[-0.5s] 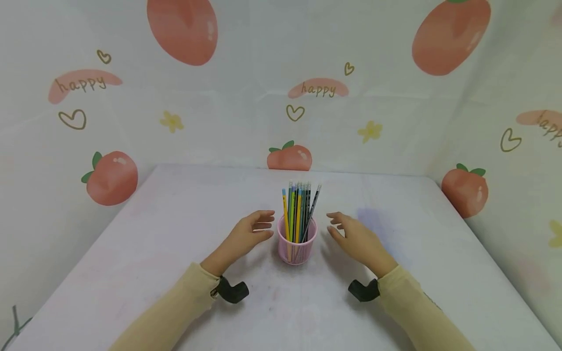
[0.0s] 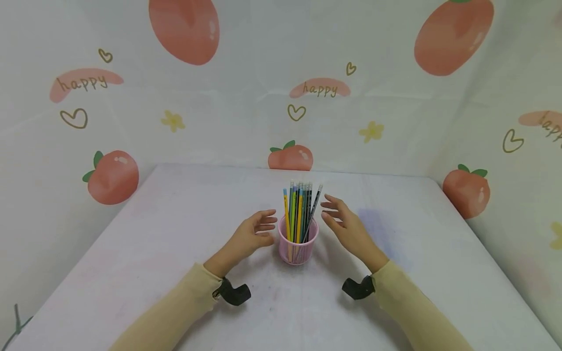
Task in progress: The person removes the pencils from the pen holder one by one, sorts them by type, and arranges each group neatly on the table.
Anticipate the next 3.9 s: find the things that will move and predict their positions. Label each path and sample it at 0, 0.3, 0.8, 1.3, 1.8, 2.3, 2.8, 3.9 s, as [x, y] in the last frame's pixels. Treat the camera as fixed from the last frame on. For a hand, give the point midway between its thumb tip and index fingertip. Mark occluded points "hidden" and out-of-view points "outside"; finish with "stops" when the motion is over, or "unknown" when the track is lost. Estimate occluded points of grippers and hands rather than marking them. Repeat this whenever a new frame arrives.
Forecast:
left hand: [273, 226] [277, 227] [280, 232] [283, 236] [285, 238] [287, 240] stops
right hand: [320, 205] [316, 203] [313, 206] [311, 209] stops

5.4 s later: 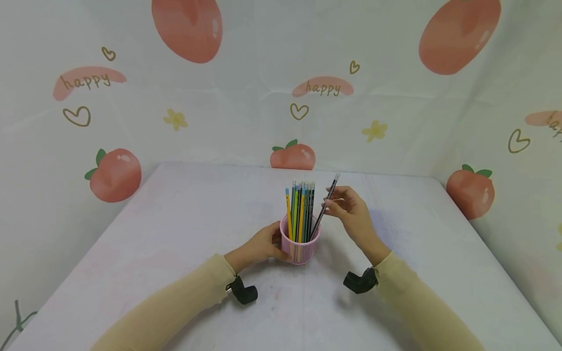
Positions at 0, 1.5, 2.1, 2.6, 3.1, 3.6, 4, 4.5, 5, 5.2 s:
black striped pencil: [323, 209] [346, 194] [340, 202] [336, 210] [330, 219] [330, 223] [329, 224] [327, 224] stops
right hand: [324, 198] [350, 177] [342, 186] [337, 193] [331, 202] [328, 206] [328, 207] stops

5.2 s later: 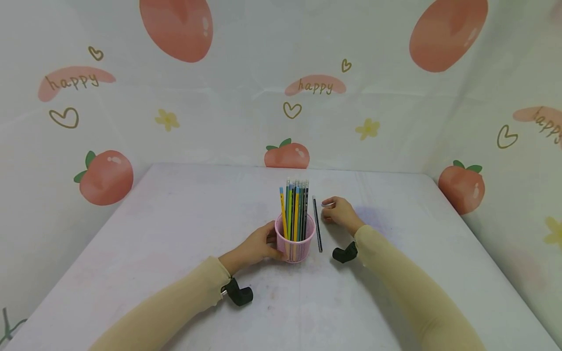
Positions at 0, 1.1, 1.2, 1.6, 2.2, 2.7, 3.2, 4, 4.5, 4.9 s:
right hand: [321, 209] [321, 210] [321, 210] [320, 208] [319, 188] [315, 189] [308, 198] [303, 207] [304, 206] [309, 198]

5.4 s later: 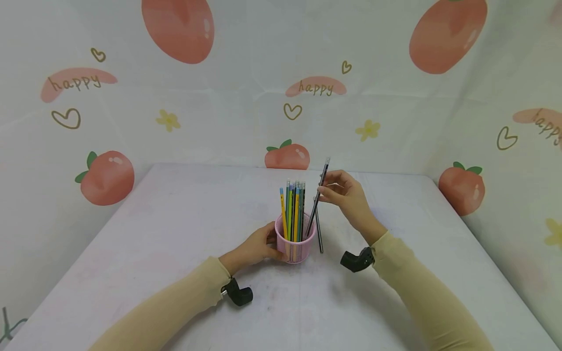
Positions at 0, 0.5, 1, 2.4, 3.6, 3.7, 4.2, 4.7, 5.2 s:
black striped pencil: [317, 198] [327, 185] [338, 186] [327, 220] [326, 224] stops
right hand: [319, 186] [331, 169] [340, 166] [323, 203] [322, 208] stops

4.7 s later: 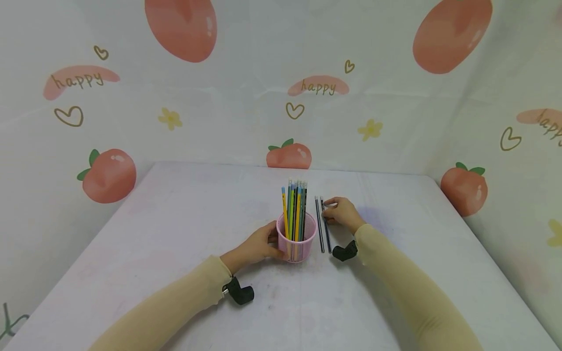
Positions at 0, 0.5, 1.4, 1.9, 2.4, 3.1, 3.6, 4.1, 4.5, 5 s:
right hand: [321, 209] [321, 210] [323, 205] [321, 190] [311, 187] [303, 200] [301, 205] [302, 209] [301, 213] [305, 208]

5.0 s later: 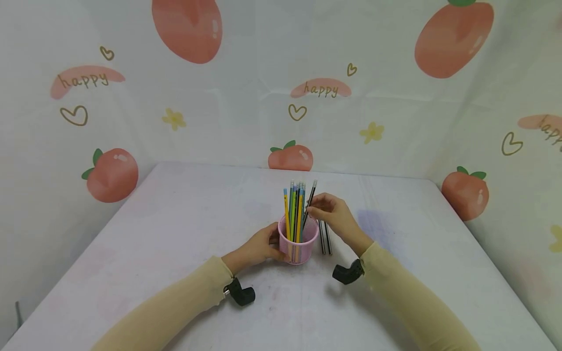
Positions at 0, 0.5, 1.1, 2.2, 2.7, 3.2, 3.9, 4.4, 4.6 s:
black striped pencil: [306, 214] [311, 205] [323, 190] [345, 188] [339, 200] [338, 214] [334, 222] stops
right hand: [306, 209] [311, 199] [326, 181] [346, 171] [340, 185] [336, 198] [331, 208] stops

